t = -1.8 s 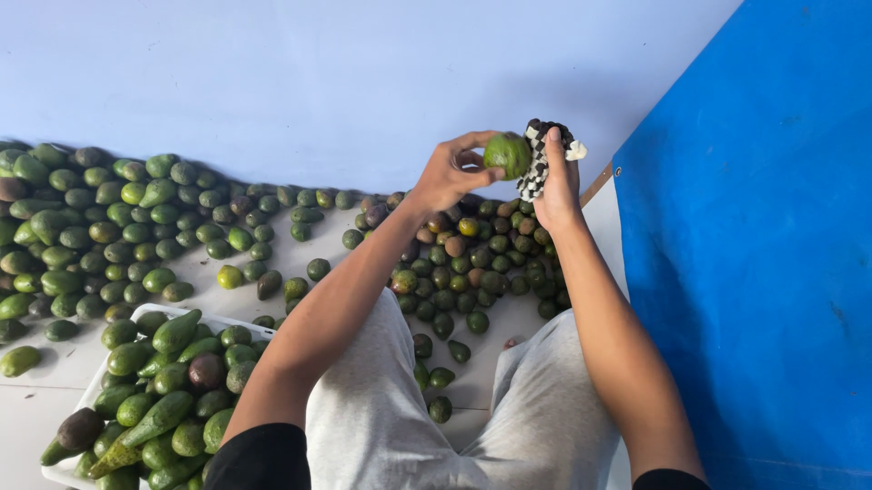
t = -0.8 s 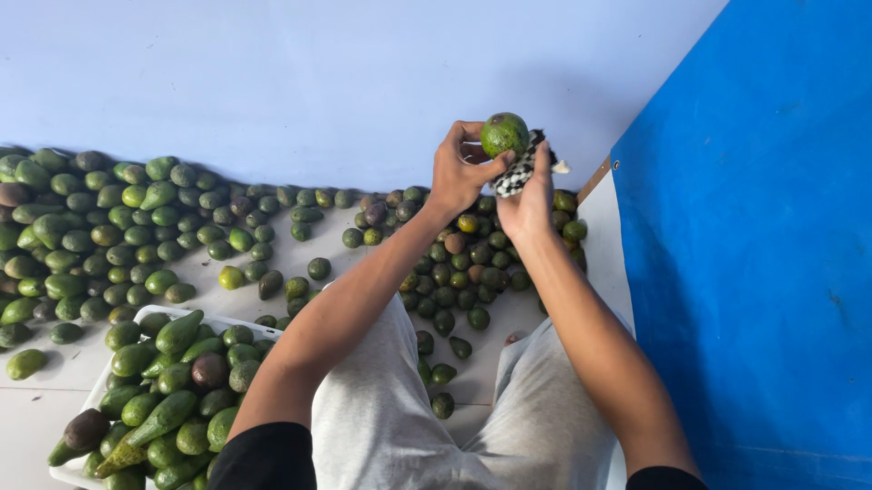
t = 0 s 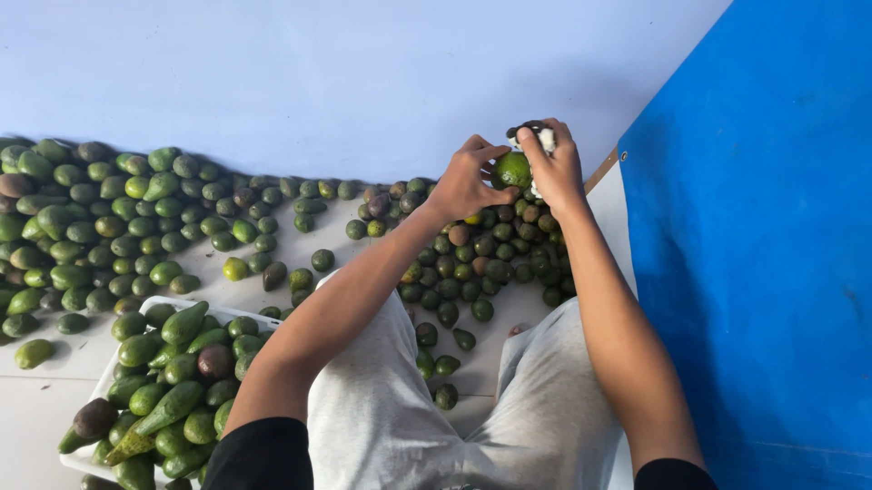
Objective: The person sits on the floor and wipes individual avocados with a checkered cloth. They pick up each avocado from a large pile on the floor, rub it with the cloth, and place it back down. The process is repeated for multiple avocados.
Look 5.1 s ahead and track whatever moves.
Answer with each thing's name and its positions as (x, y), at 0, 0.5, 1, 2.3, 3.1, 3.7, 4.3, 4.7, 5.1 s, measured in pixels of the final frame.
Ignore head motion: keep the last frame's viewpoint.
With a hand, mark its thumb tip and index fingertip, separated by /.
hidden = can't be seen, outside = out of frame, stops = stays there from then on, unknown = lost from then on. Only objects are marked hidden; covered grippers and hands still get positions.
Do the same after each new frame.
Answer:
bright green avocado: (512, 171) (513, 166) (510, 142) (500, 137) (499, 139) (504, 134) (519, 152) (507, 173) (490, 150)
left hand: (516, 191)/(506, 150) (515, 183)/(506, 144) (519, 152)/(502, 130) (515, 154)/(489, 131) (511, 158)/(483, 136) (514, 152)/(494, 123) (528, 171)/(510, 135) (515, 192)/(498, 165) (498, 145)/(486, 146)
right hand: (520, 131)/(524, 133) (526, 136)/(535, 135) (536, 131)/(543, 126) (542, 128)/(535, 131) (547, 127)/(538, 128) (546, 124)/(546, 111) (557, 117)/(535, 119) (500, 147)/(504, 145) (502, 143)/(507, 146)

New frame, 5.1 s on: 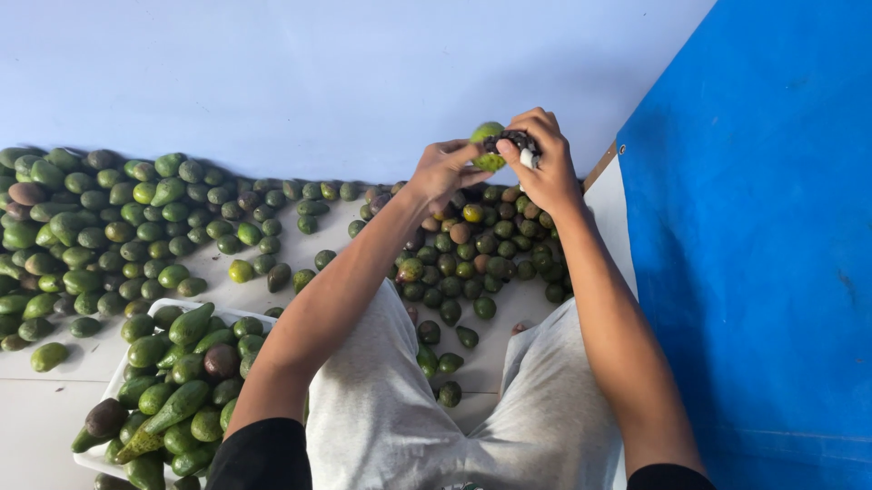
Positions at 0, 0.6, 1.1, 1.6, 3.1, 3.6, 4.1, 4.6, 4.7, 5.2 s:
black and white checkered cloth: (515, 144) (522, 145) (539, 140) (548, 132) (522, 142) (530, 146) (524, 156) (528, 148) (534, 138) (503, 146)
bright green avocado: (488, 146) (490, 146) (506, 143) (509, 142) (487, 131) (492, 134) (497, 132) (498, 138) (502, 146) (478, 150)
left hand: (495, 141)/(484, 142) (501, 144)/(487, 136) (513, 155)/(499, 128) (518, 160)/(486, 140) (509, 147)/(469, 129) (510, 148)/(471, 134) (514, 149)/(478, 131) (512, 153)/(489, 128) (511, 162)/(492, 134) (497, 157)/(471, 135)
right hand: (498, 139)/(503, 141) (526, 116)/(518, 125) (538, 116)/(543, 115) (552, 112)/(547, 116) (528, 121)/(523, 122) (543, 126)/(546, 128) (549, 137)/(523, 132) (540, 119)/(519, 121) (532, 108)/(526, 114) (484, 143)/(490, 141)

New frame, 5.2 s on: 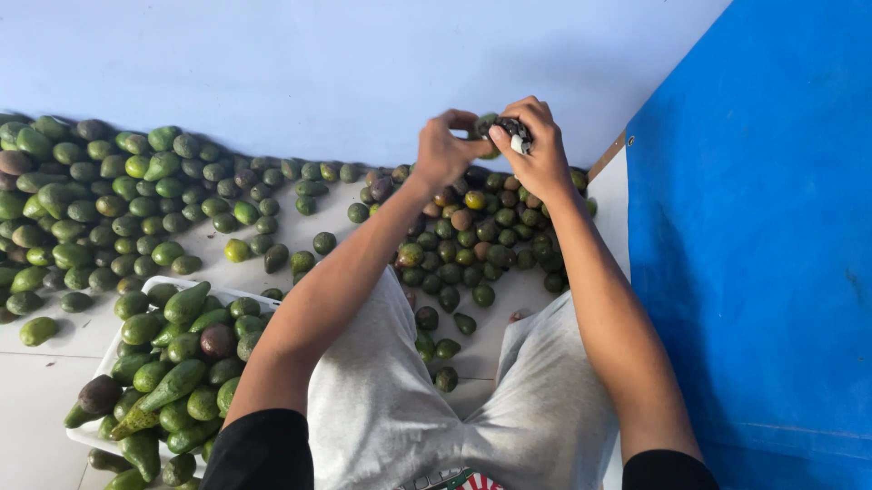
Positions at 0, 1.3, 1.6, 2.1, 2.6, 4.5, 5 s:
black and white checkered cloth: (510, 132) (520, 143) (528, 142) (533, 143) (586, 150) hidden hidden
bright green avocado: (486, 135) (265, 449) (265, 449) (265, 449) (265, 449) hidden hidden
dark green avocado: (307, 204) (307, 204) (307, 204) (307, 204) (307, 204) hidden (302, 184)
left hand: (502, 144)/(475, 120) (131, 439)/(121, 432) (207, 414)/(160, 425) (272, 426)/(215, 429) (189, 342)/(110, 341) (317, 205)/(298, 201) (306, 169)/(301, 177)
right hand: (490, 129)/(497, 127) (508, 134)/(514, 140) (516, 134)/(522, 139) (522, 136)/(529, 140) (574, 140)/(582, 141) unknown

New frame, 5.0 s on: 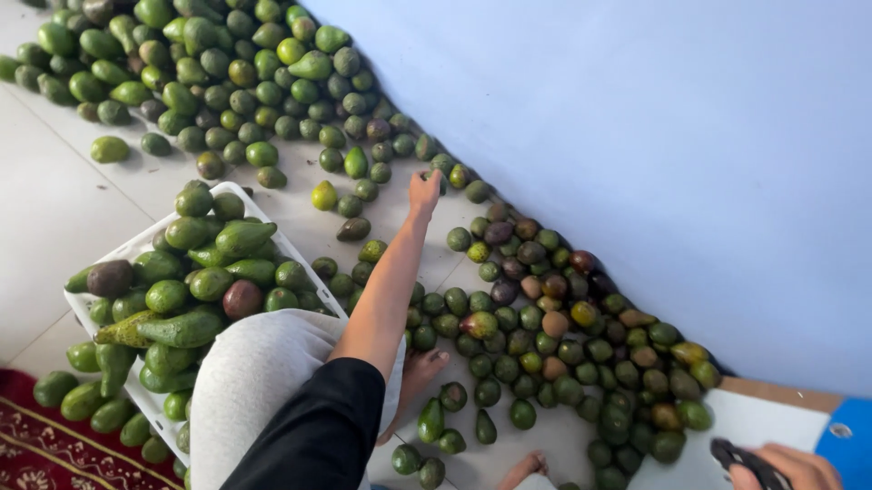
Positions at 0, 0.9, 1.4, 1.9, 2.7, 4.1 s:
black and white checkered cloth: hidden outside outside outside outside (822, 423)
dark green avocado: (426, 177) (778, 352) (803, 452) (795, 401) (802, 429) (798, 381)
left hand: (442, 171)/(430, 171) (818, 425)/(836, 354) outside (848, 487)/(806, 400) outside/(860, 440) (841, 464)/(797, 385)

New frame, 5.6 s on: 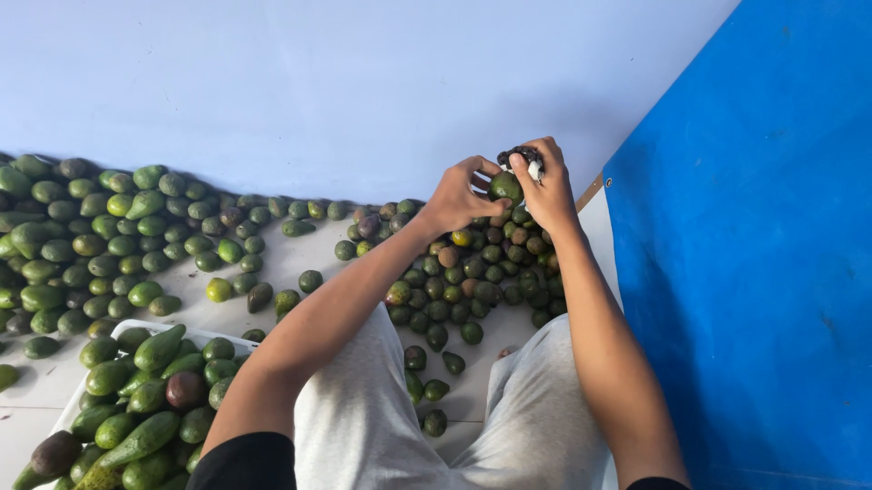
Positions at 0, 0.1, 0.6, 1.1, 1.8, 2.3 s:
black and white checkered cloth: (525, 162) (516, 167) (538, 162) (548, 155) (528, 165) (529, 165)
dark green avocado: (505, 189) (501, 184) (509, 167) (524, 187) (499, 161) (499, 163)
left hand: (510, 203)/(500, 174) (511, 200)/(496, 171) (511, 169)/(499, 149) (522, 199)/(517, 162) (515, 180)/(486, 159) (516, 180)/(485, 161)
right hand: (512, 156)/(517, 155) (499, 164)/(509, 161) (543, 139)/(538, 141) (552, 139)/(542, 138) (537, 143)/(528, 145) (540, 145)/(529, 144)

